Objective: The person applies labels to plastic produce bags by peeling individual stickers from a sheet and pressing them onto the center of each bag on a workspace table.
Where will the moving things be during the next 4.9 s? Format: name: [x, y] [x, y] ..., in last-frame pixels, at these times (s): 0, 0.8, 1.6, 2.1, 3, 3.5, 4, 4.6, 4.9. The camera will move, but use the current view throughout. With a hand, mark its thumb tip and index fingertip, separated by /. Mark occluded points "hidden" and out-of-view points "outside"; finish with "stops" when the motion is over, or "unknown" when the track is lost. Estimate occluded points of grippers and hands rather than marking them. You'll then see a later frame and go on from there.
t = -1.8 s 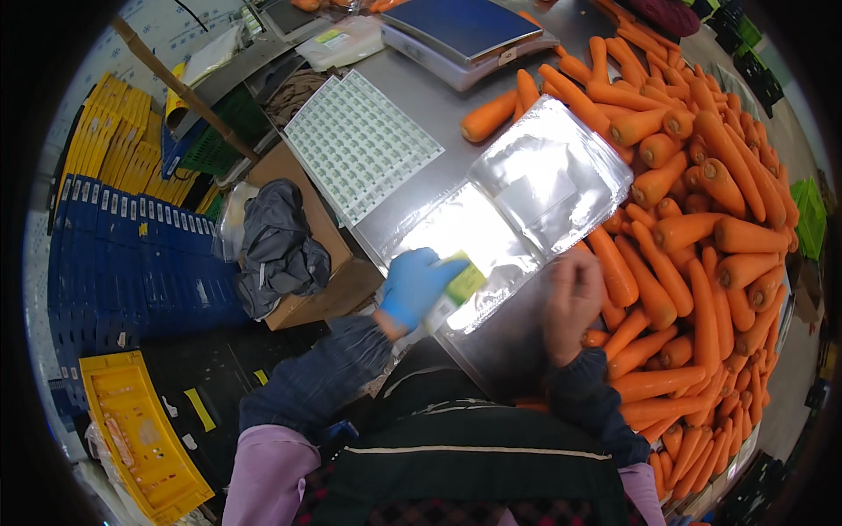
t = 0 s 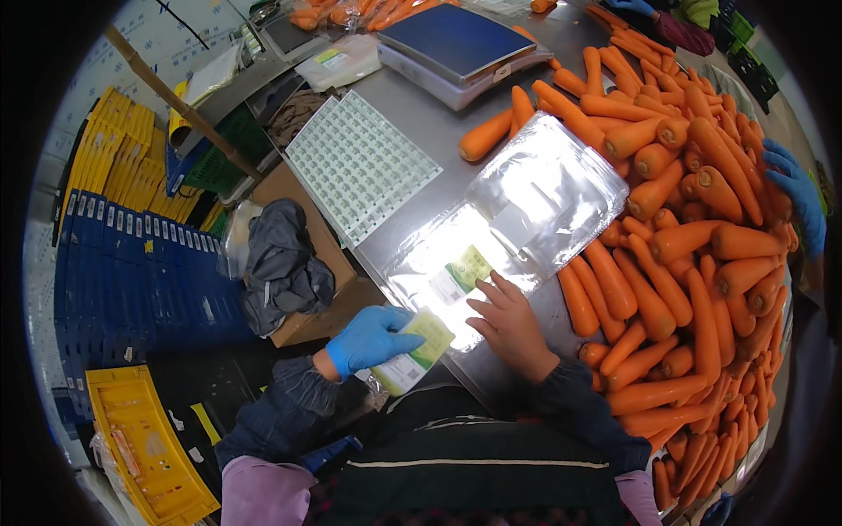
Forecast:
stack of green and white labels: [413, 352] [445, 313] [410, 341] [422, 348] [419, 345] [426, 337] [433, 316] [409, 340] [411, 332]
clear plastic bag: [460, 274] [546, 195] [548, 192] [548, 192] hidden hidden hidden hidden hidden
clear plastic bag: hidden [460, 270] [460, 270] [470, 265] [547, 194] hidden hidden hidden hidden
clear plastic bag: hidden hidden hidden hidden [459, 273] [541, 206] [548, 194] stops
left hand: [419, 339]/[415, 332] [444, 293]/[432, 299] [410, 334]/[412, 325] [427, 322]/[432, 319] [415, 348]/[418, 332] [429, 317]/[434, 310] [460, 284]/[442, 289] [406, 328]/[411, 317] [405, 321]/[411, 307]
right hand: [473, 324]/[470, 300] [566, 270]/[562, 266] [476, 317]/[479, 307] [508, 289]/[510, 290] [471, 324]/[469, 307] [573, 264]/[567, 262] [463, 316]/[465, 283] [486, 299]/[488, 298] [500, 287]/[500, 287]

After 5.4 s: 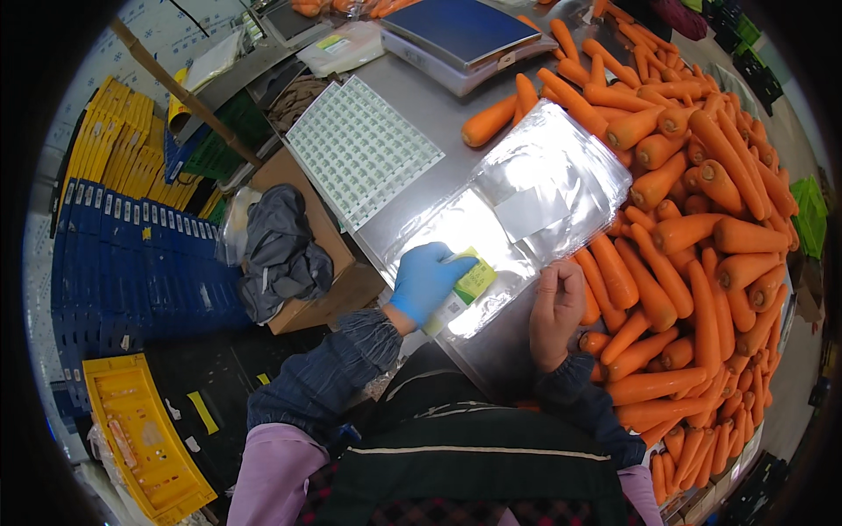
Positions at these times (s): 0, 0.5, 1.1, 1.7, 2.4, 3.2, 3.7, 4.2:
stack of green and white labels: [464, 284] [454, 302] [458, 287] [421, 337] [424, 325] [424, 326] [428, 289] [430, 307]
clear plastic bag: [542, 200] [547, 180] [546, 172] [546, 172] hidden hidden hidden hidden
clear plastic bag: [460, 255] [460, 255] [460, 255] [460, 255] [545, 185] [549, 178] stops
left hand: [471, 264]/[446, 278] [455, 282]/[436, 293] [456, 272]/[438, 283] [432, 334]/[423, 324] [426, 299]/[426, 297] [432, 299]/[419, 296] [446, 254]/[447, 257] [449, 273]/[439, 275]
right hand: [547, 272]/[548, 272] [542, 238]/[551, 220] [546, 260]/[549, 239] [474, 303]/[470, 277] [583, 247]/[578, 241] [476, 295]/[476, 267] [485, 292]/[504, 250] [479, 282]/[478, 254]

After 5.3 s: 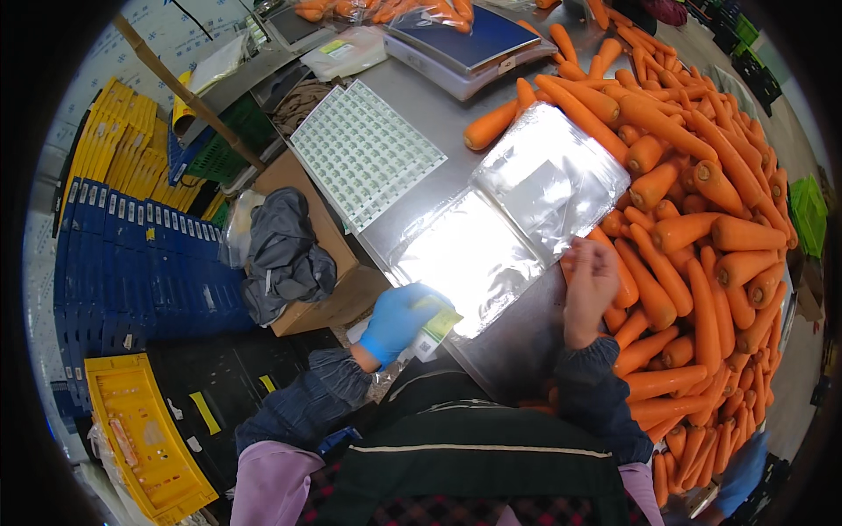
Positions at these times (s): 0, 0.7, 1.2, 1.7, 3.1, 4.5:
stack of green and white labels: [435, 327] [424, 345] [429, 324] [442, 303] [438, 306] [421, 332]
clear plastic bag: [466, 260] [466, 260] [522, 219] [546, 182] hidden hidden
left hand: [440, 306]/[443, 302] [426, 343]/[427, 330] [431, 304]/[440, 297] [468, 251]/[445, 261] [451, 280]/[434, 278] [429, 326]/[421, 317]
right hand: [581, 246]/[572, 247] [476, 306]/[475, 283] [535, 261]/[533, 261] [466, 304]/[470, 269] [469, 302]/[473, 269] [474, 307]/[472, 279]

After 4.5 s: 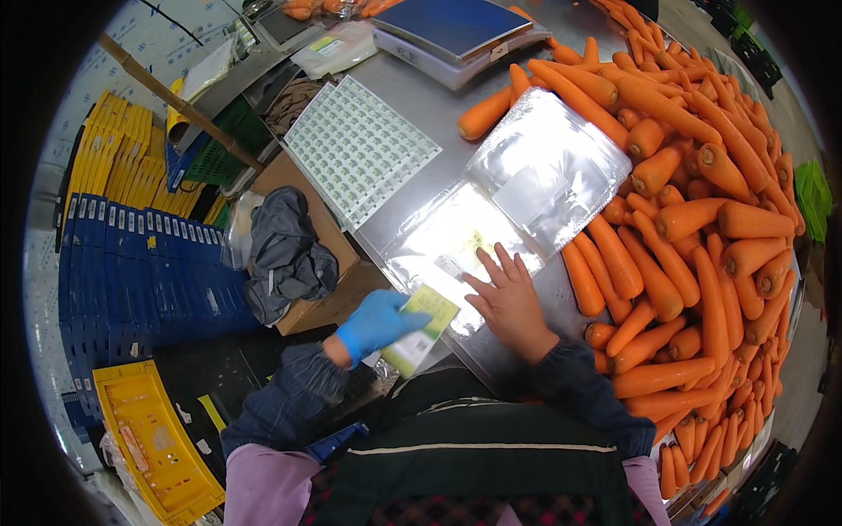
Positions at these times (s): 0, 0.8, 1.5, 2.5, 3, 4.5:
stack of green and white labels: [420, 329] [422, 326] [441, 302] [465, 272] [420, 328] [410, 317]
clear plastic bag: [463, 252] [470, 246] [548, 171] hidden hidden hidden
left hand: [427, 322]/[420, 314] [421, 310]/[431, 295] [454, 276]/[440, 278] [479, 238]/[458, 255] [412, 331]/[414, 317] [404, 314]/[409, 305]
right hand: [472, 301]/[470, 273] [506, 266]/[505, 269] [471, 294]/[471, 264] [504, 273]/[505, 256] [479, 302]/[477, 280] [484, 298]/[483, 286]

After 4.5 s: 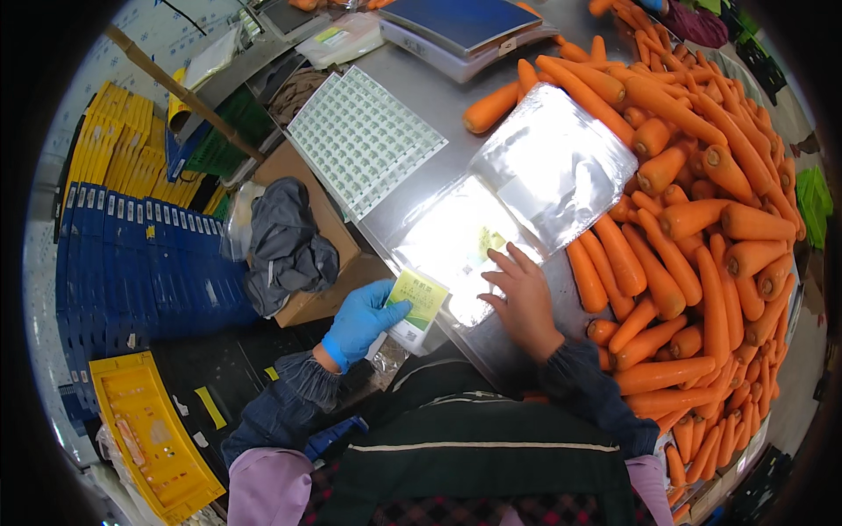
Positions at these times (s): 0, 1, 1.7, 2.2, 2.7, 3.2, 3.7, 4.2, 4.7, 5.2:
stack of green and white labels: [414, 309] [443, 291] [419, 312] [450, 286] [409, 324] [455, 289] [431, 312] [413, 321] [469, 254] [425, 326]
clear plastic bag: hidden [468, 246] [486, 236] [555, 169] [555, 169] hidden hidden hidden hidden hidden
clear plastic bag: hidden hidden hidden [469, 247] [468, 251] [553, 176] [555, 169] [555, 169] hidden hidden
clear plastic bag: hidden hidden hidden hidden hidden [469, 246] [469, 246] [468, 249] [554, 169] [554, 169]
left hand: [409, 306]/[414, 297] [462, 267]/[444, 269] [420, 297]/[426, 289] [477, 238]/[455, 251] [413, 311]/[414, 299] [460, 263]/[444, 273] [438, 299]/[431, 291] [414, 307]/[419, 295] [482, 227]/[461, 244] [425, 326]/[424, 316]
right hand: [489, 292]/[489, 280] [474, 290]/[474, 260] [523, 258]/[523, 262] [477, 282]/[476, 254] [493, 282]/[496, 274] [559, 258]/[558, 251] [474, 293]/[475, 262] [499, 272]/[500, 268] [498, 273]/[499, 252] [483, 291]/[483, 274]

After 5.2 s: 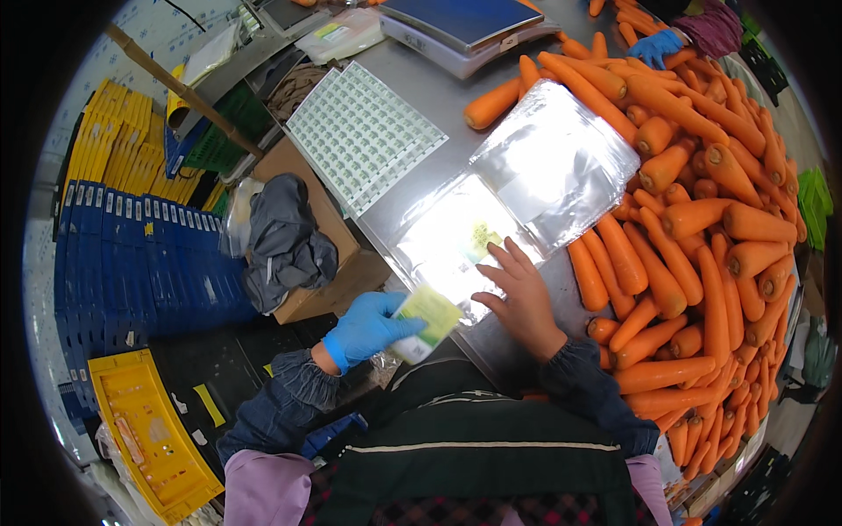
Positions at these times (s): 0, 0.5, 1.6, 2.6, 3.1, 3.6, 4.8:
stack of green and white labels: [424, 323] [432, 310] [410, 311] [438, 294] [417, 322] [472, 256] [459, 283]
clear plastic bag: [466, 245] [542, 186] [555, 164] hidden hidden hidden hidden
clear plastic bag: hidden [465, 247] [466, 244] [555, 163] [555, 163] hidden hidden
clear plastic bag: hidden hidden hidden [466, 243] [468, 245] [556, 163] hidden
left hand: [424, 323]/[423, 313] [436, 286]/[438, 282] [408, 302]/[412, 286] [447, 275]/[436, 273] [414, 309]/[418, 295] [476, 239]/[458, 250] [455, 263]/[444, 270]
right hand: [483, 287]/[483, 271] [559, 243]/[554, 243] [497, 270]/[497, 265] [472, 287]/[475, 253] [497, 269]/[499, 264] [518, 262]/[521, 245] [579, 250]/[582, 238]

